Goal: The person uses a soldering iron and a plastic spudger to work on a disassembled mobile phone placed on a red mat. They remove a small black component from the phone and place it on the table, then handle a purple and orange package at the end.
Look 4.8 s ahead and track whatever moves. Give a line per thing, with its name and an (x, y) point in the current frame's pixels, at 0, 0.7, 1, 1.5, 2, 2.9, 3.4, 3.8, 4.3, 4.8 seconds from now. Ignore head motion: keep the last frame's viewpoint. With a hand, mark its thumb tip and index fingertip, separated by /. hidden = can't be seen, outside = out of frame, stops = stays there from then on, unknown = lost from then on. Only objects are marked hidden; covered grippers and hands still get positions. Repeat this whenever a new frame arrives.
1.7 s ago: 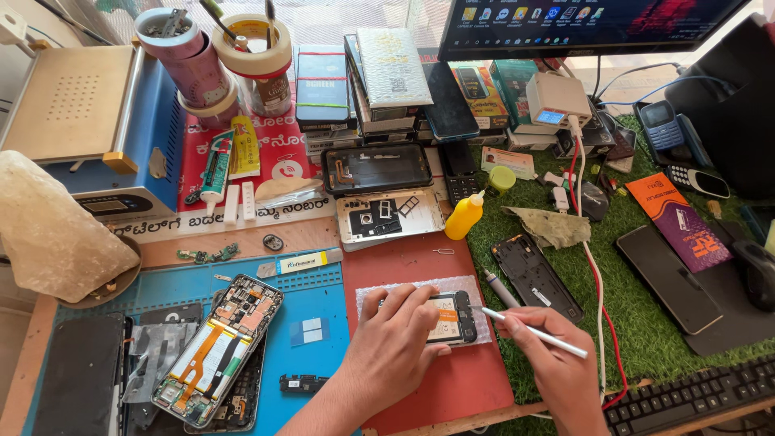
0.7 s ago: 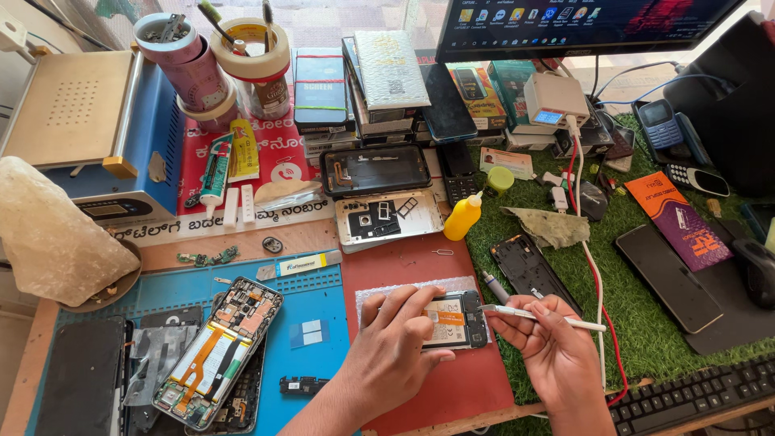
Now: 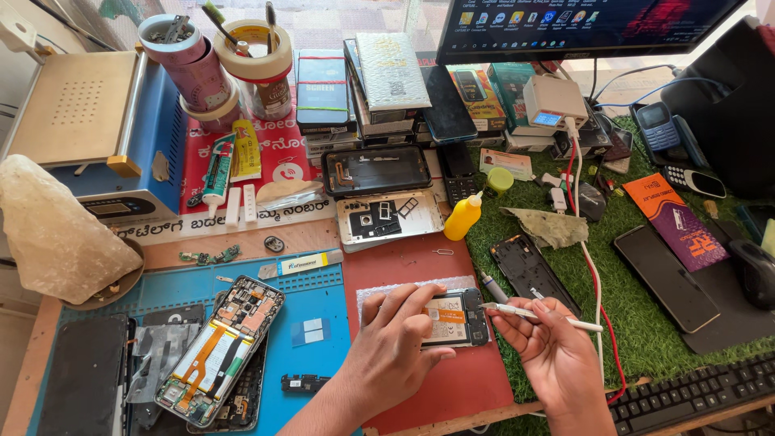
white pen-shaped pry knife: (542, 316) (548, 324) (537, 326) (532, 329) (529, 326) (520, 330) (539, 325) (539, 321) (540, 323) (494, 312)
left hand: (451, 354)/(427, 327) (446, 347)/(429, 321) (440, 346)/(430, 308) (441, 347)/(432, 308) (441, 347)/(433, 308) (441, 346)/(431, 313) (448, 347)/(431, 326) (451, 349)/(430, 328) (443, 342)/(431, 319) (439, 343)/(430, 306)
right hand: (544, 304)/(535, 311) (537, 308)/(528, 309) (524, 312)/(516, 312) (516, 314)/(510, 312) (514, 311)/(506, 308) (512, 317)/(506, 318) (533, 310)/(528, 319) (536, 307)/(528, 316) (539, 309)/(522, 303) (473, 314)/(474, 299)

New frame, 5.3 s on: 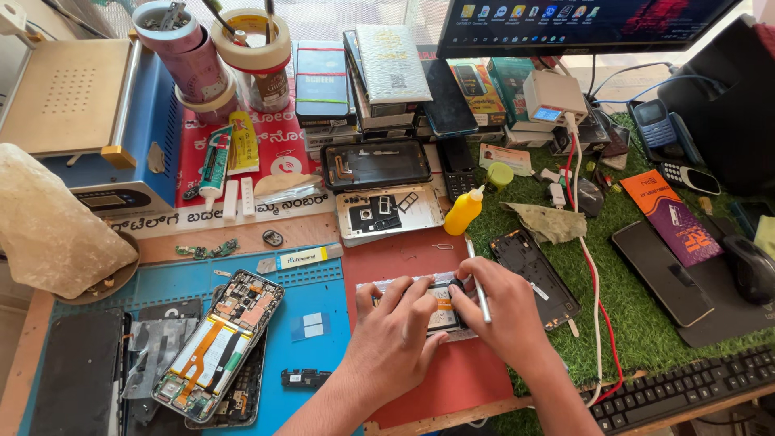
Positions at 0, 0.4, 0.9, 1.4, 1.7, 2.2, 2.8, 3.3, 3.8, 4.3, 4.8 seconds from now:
white pen-shaped pry knife: (478, 282) (473, 278) (520, 386) (517, 389) (517, 382) (530, 351) (486, 384) (493, 385) (490, 333) (480, 343) (488, 337)
small black phone speaker module: (460, 298) (460, 298) (460, 298) (460, 298) (460, 298) (460, 298) (460, 298) (460, 298) (460, 298) (458, 299) (452, 358)
right hand: (455, 289)/(464, 279) (456, 281)/(462, 269) (512, 376)/(508, 361) (505, 381)/(503, 365) (505, 376)/(504, 364) (512, 349)/(503, 346) (476, 381)/(485, 376) (479, 373)/(490, 370) (467, 334)/(477, 316) (461, 331)/(470, 320) (472, 324)/(479, 311)

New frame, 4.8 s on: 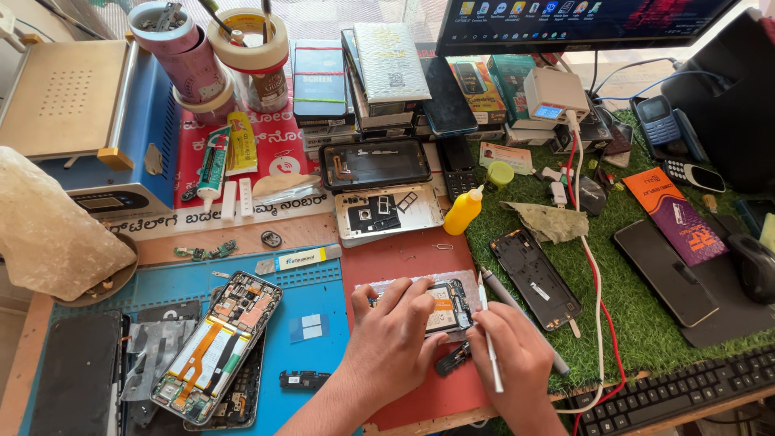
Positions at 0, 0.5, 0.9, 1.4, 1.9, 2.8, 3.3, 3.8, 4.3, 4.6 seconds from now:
white pen-shaped pry knife: (489, 338) (504, 368) (496, 379) (559, 366) (620, 294) (523, 344) (506, 341) (504, 348) stops
small black phone speaker module: (453, 360) (457, 357) (456, 363) (515, 322) (569, 285) (455, 336) (452, 328) (481, 384) (556, 360) (581, 288)
left hand: (439, 336)/(429, 303) (441, 337)/(429, 302) (441, 338)/(429, 302) (441, 338)/(430, 303) (441, 336)/(430, 302) (453, 346)/(442, 342) (444, 341)/(437, 339) (460, 395)/(450, 382) (479, 402)/(444, 382) (470, 387)/(456, 364)
right hand: (473, 325)/(481, 312) (485, 369)/(486, 348) (477, 371)/(479, 356) (522, 347)/(531, 338) (587, 283)/(595, 272) (500, 338)/(502, 320) (521, 359)/(504, 331) (478, 388)/(472, 372) (561, 366)/(559, 350) (587, 310)/(586, 288)

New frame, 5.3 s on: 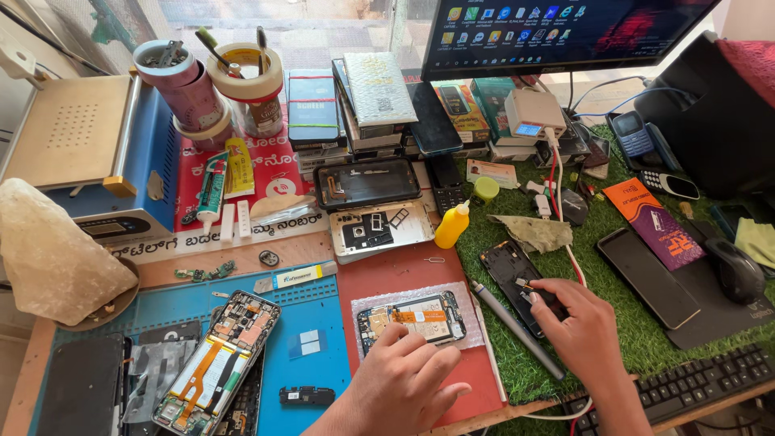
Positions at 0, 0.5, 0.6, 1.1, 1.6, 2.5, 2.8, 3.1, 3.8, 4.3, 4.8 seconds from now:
small black phone speaker module: (544, 299) (542, 297) (542, 298) (545, 291) (547, 284) (541, 312) (567, 303) (563, 305) (552, 316) (545, 306) hidden
right hand: (536, 301)/(537, 285) (536, 300)/(539, 287) (536, 298)/(539, 287) (538, 291)/(542, 283) (548, 292)/(552, 283) (556, 327)/(561, 316) (572, 315)/(578, 308) (569, 317)/(574, 309) (562, 309)/(560, 304) (540, 302)/(545, 297) (510, 270)/(509, 250)

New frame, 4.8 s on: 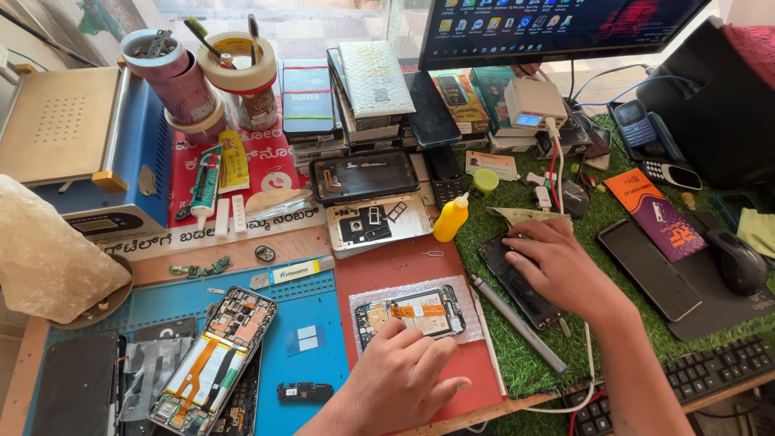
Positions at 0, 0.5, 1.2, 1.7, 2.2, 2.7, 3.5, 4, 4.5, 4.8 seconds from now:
small black phone speaker module: hidden hidden (521, 231) (539, 230) (596, 241) (578, 262) (549, 295) (531, 299) stops
right hand: (509, 263)/(508, 242) (506, 282)/(505, 247) (538, 238)/(539, 227) (567, 231)/(563, 222) (625, 246)/(624, 239) (537, 252)/(542, 245) (535, 292)/(534, 278) (541, 291)/(541, 282) (540, 293)/(529, 268) (538, 298)/(521, 273)

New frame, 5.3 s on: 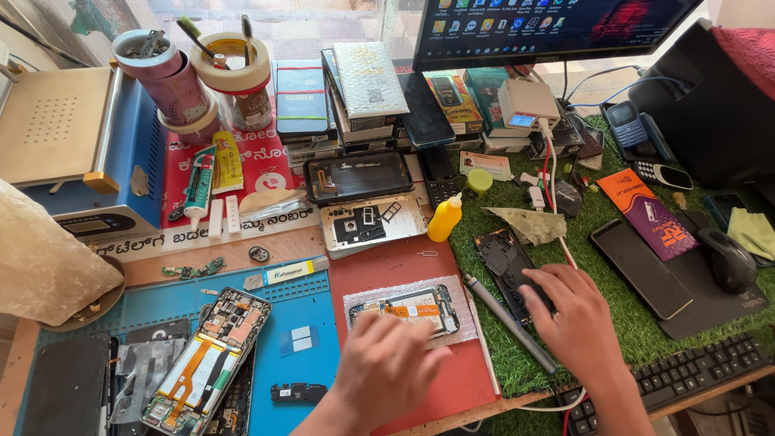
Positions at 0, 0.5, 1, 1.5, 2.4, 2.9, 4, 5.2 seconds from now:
opened phone with white battery and short orange ribbon: (404, 316) (406, 317) (408, 319) (405, 320) (408, 321) (404, 319) (393, 322) (394, 328)
left hand: (444, 355)/(428, 328) (433, 356)/(395, 286) (426, 350)/(391, 285) (431, 354)/(383, 300) (431, 354)/(384, 289) (397, 329)/(381, 287) (414, 344)/(381, 287) (418, 347)/(380, 289)
right hand: (528, 293)/(529, 273) (531, 297)/(536, 286) (464, 340)/(471, 322) (459, 342)/(467, 316) (456, 338)/(460, 322) (399, 335)/(401, 325) (393, 341)/(397, 318) (396, 338)/(395, 318)

